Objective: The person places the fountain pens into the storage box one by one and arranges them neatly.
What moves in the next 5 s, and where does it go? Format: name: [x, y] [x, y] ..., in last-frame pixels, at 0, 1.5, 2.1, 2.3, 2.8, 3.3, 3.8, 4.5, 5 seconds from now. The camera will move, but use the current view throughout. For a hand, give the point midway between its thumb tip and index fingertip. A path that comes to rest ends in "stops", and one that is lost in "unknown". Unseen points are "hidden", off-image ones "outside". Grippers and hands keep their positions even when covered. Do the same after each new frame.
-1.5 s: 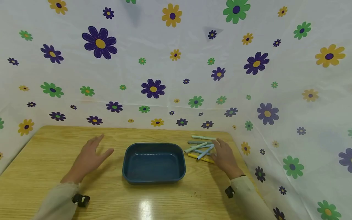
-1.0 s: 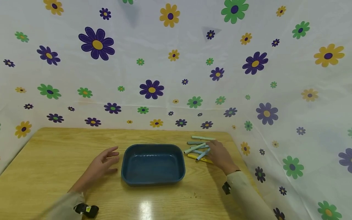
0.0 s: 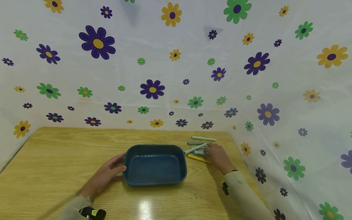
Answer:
light blue fountain pen: [202, 152] [202, 155] [198, 157] [198, 156] [193, 156] [182, 158] [170, 158] [155, 164] [145, 166]
right hand: [204, 153] [202, 148] [199, 149] [198, 149] [193, 148] [182, 150] [173, 150] [157, 157] [148, 161]

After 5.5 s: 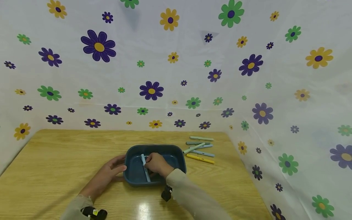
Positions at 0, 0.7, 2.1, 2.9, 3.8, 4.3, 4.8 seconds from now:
light blue fountain pen: [146, 167] [137, 167] stops
yellow fountain pen: [201, 159] [201, 159] [201, 159] [203, 158] [203, 158] [201, 165] [197, 167]
right hand: [147, 163] [139, 163] [204, 152] [204, 160] [205, 161] [200, 164] [192, 160]

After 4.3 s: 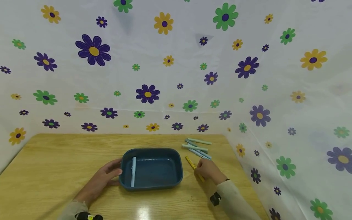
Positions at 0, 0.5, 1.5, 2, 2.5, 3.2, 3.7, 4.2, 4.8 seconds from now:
yellow fountain pen: [195, 169] [191, 171] [193, 171] [193, 171] [194, 170] [193, 158] [187, 158] [172, 161] [155, 166]
right hand: [197, 167] [190, 163] [191, 163] [192, 163] [193, 160] [192, 148] [187, 149] [173, 151] [156, 158]

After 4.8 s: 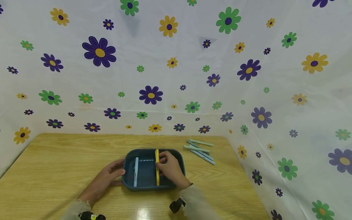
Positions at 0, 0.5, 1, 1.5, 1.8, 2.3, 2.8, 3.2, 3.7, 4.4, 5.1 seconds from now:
yellow fountain pen: [157, 167] [148, 170] [144, 172] stops
right hand: [158, 159] [150, 163] [145, 165] [143, 165] [145, 164] [166, 153] [203, 152] [208, 155] [205, 147] [198, 148] [200, 151]

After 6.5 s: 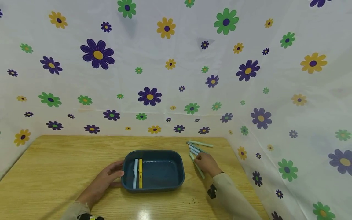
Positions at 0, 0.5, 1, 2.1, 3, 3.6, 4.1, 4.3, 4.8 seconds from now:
pale green fountain pen: [197, 166] [197, 166] [202, 170] [196, 163] [197, 167] [195, 168] [185, 166] [180, 164] [160, 169]
right hand: [196, 159] [196, 161] [201, 164] [195, 154] [197, 158] [195, 159] [187, 156] [181, 155] [162, 161]

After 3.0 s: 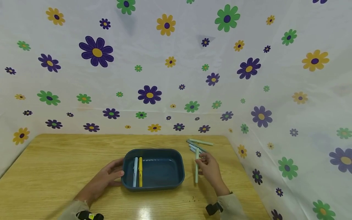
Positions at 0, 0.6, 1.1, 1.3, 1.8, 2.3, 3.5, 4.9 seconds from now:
pale green fountain pen: [197, 166] [195, 166] [186, 165] [180, 162] [160, 168] [153, 171] [146, 171] [146, 172]
right hand: [197, 156] [195, 157] [187, 155] [181, 153] [162, 159] [154, 165] [149, 165] [209, 155]

